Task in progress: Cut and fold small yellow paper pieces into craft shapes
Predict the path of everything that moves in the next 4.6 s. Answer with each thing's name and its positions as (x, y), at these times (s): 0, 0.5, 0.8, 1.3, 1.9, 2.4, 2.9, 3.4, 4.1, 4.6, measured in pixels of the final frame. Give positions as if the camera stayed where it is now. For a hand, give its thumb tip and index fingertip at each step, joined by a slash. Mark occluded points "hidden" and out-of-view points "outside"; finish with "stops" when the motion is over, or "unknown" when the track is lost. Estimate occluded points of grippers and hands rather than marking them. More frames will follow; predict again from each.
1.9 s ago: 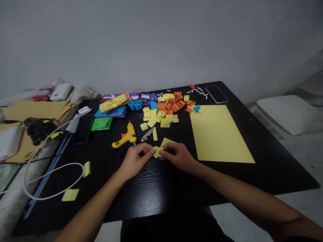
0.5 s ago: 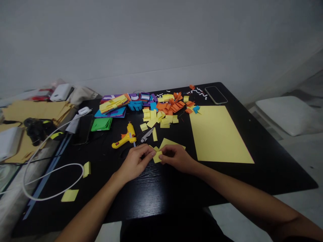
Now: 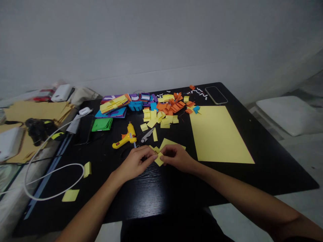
small folded yellow paper piece: (159, 159) (160, 154) (161, 153) (162, 152) (161, 153) (162, 152) (159, 151) (154, 153) (154, 153) hidden
yellow paper square: (171, 147) (171, 147) (171, 147) (171, 147) (171, 147) (171, 147) (171, 147) (169, 150) (165, 154) (159, 154)
left hand: (156, 156)/(155, 160) (155, 156)/(154, 160) (156, 155)/(154, 160) (151, 149)/(148, 157) (154, 154)/(156, 158) (149, 150)/(148, 154) (158, 156)/(154, 161) (152, 151)/(149, 155) (149, 146)/(152, 148) (155, 152)/(155, 152)
right hand: (159, 158)/(162, 159) (158, 156)/(159, 158) (158, 154)/(160, 158) (158, 152)/(160, 154) (158, 154)/(159, 156) (159, 153)/(160, 154) (158, 153)/(160, 155) (166, 149)/(165, 133) (165, 143)/(165, 139) (164, 143)/(167, 143)

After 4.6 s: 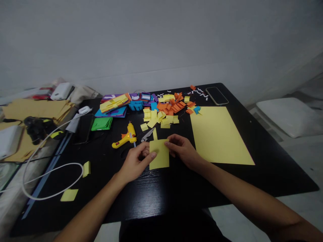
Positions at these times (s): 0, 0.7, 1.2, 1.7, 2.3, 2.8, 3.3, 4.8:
yellow paper square: (159, 154) (159, 157) (155, 156) (151, 164) stops
left hand: (155, 152)/(155, 152) (158, 153)/(158, 152) (158, 152)/(156, 152) (160, 153)/(157, 159) (160, 155)/(157, 158) (160, 154)/(156, 160) (160, 156)/(157, 161) (159, 151)/(156, 157)
right hand: (164, 143)/(167, 143) (160, 153)/(163, 148) (163, 149)/(164, 149) (159, 158)/(160, 152) (159, 159)/(159, 153) (160, 159)/(159, 154) (160, 160)/(160, 157) (160, 155)/(163, 156)

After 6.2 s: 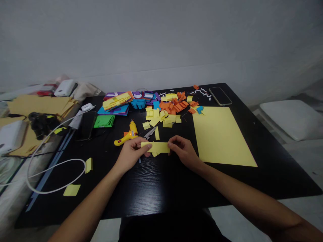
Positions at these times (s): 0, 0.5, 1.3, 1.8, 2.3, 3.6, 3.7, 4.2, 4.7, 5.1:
yellow paper square: (156, 147) (163, 156) (169, 161) (170, 161) (170, 162) (157, 152) (157, 153) (158, 156) (158, 158) (157, 159)
left hand: (152, 144)/(150, 148) (160, 151)/(156, 155) (159, 157)/(162, 152) (159, 157)/(162, 152) (159, 153)/(159, 156) (149, 141)/(148, 146) (149, 142)/(148, 146) (150, 151)/(150, 152) (153, 151)/(153, 152) (152, 155)/(154, 158)
right hand: (167, 144)/(169, 146) (160, 155)/(163, 157) (161, 152)/(163, 155) (161, 152)/(163, 156) (160, 154)/(161, 156) (163, 151)/(162, 154) (162, 151)/(163, 154) (163, 153)/(163, 155) (163, 156)/(163, 158) (163, 156)/(163, 158)

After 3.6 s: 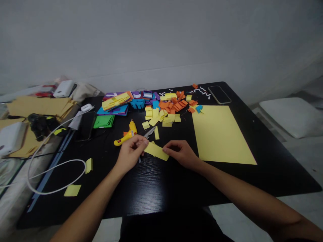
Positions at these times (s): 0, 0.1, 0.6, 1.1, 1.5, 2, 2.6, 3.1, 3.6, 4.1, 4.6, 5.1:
yellow paper square: (157, 151) (157, 152) (157, 155) (158, 157) (157, 158) (157, 152) (157, 154) (150, 149) (159, 159) (153, 152) (158, 159) (157, 145)
left hand: (149, 141)/(148, 145) (149, 142)/(148, 146) (150, 150)/(150, 152) (152, 150)/(152, 151) (152, 154)/(154, 157) (149, 144)/(149, 144) (154, 148)/(154, 152) (147, 143)/(146, 145) (156, 152)/(157, 155) (150, 145)/(150, 148) (153, 154)/(155, 157) (148, 145)/(150, 134)
right hand: (162, 150)/(162, 153) (162, 150)/(162, 153) (163, 152)/(163, 154) (163, 155)/(163, 157) (163, 155)/(163, 158) (163, 150)/(164, 152) (162, 152)/(164, 154) (166, 147)/(168, 149) (161, 155)/(163, 156) (162, 150)/(163, 150) (162, 156)/(163, 157) (164, 144)/(165, 147)

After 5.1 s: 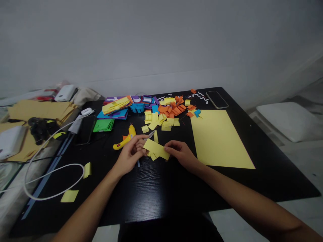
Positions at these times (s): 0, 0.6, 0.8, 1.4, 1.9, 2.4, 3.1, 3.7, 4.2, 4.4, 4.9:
yellow paper square: (156, 149) (156, 154) (156, 157) (158, 154) (159, 155) (159, 154) (158, 155) (159, 157) (158, 156) (159, 156) (159, 152)
left hand: (147, 149)/(149, 138) (152, 153)/(152, 143) (154, 152)/(154, 145) (156, 154)/(154, 144) (157, 156)/(155, 141) (155, 153)/(154, 144) (157, 152)/(155, 155) (158, 153)/(156, 157) (158, 151)/(155, 156) (158, 152)/(157, 156) (160, 155)/(158, 156)
right hand: (163, 148)/(164, 151) (159, 156)/(159, 152) (156, 170)/(157, 153) (161, 157)/(161, 149) (161, 157)/(160, 149) (160, 157)/(159, 149) (160, 158)/(164, 152) (159, 156)/(161, 154) (160, 154)/(162, 153) (161, 154)/(163, 149) (157, 167)/(160, 155)

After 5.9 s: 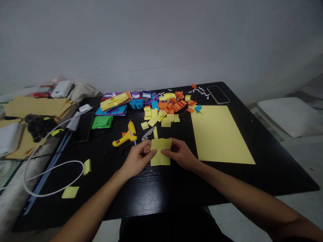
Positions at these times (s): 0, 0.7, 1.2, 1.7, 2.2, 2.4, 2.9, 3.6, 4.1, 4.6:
yellow paper square: (161, 152) (160, 148) (159, 152) (157, 153) (156, 154) (155, 156) (152, 158) (150, 162) stops
left hand: (157, 151)/(156, 150) (151, 148)/(156, 145) (159, 152)/(158, 151) (159, 153)/(157, 155) (160, 152)/(156, 155) (160, 152)/(153, 157) (160, 153)/(157, 156) (160, 157)/(159, 158) stops
right hand: (160, 153)/(161, 148) (168, 139)/(162, 138) (160, 153)/(160, 143) (161, 150)/(163, 146) (161, 151)/(161, 146) (160, 154)/(161, 147) (160, 158)/(159, 150) (160, 160)/(160, 155) stops

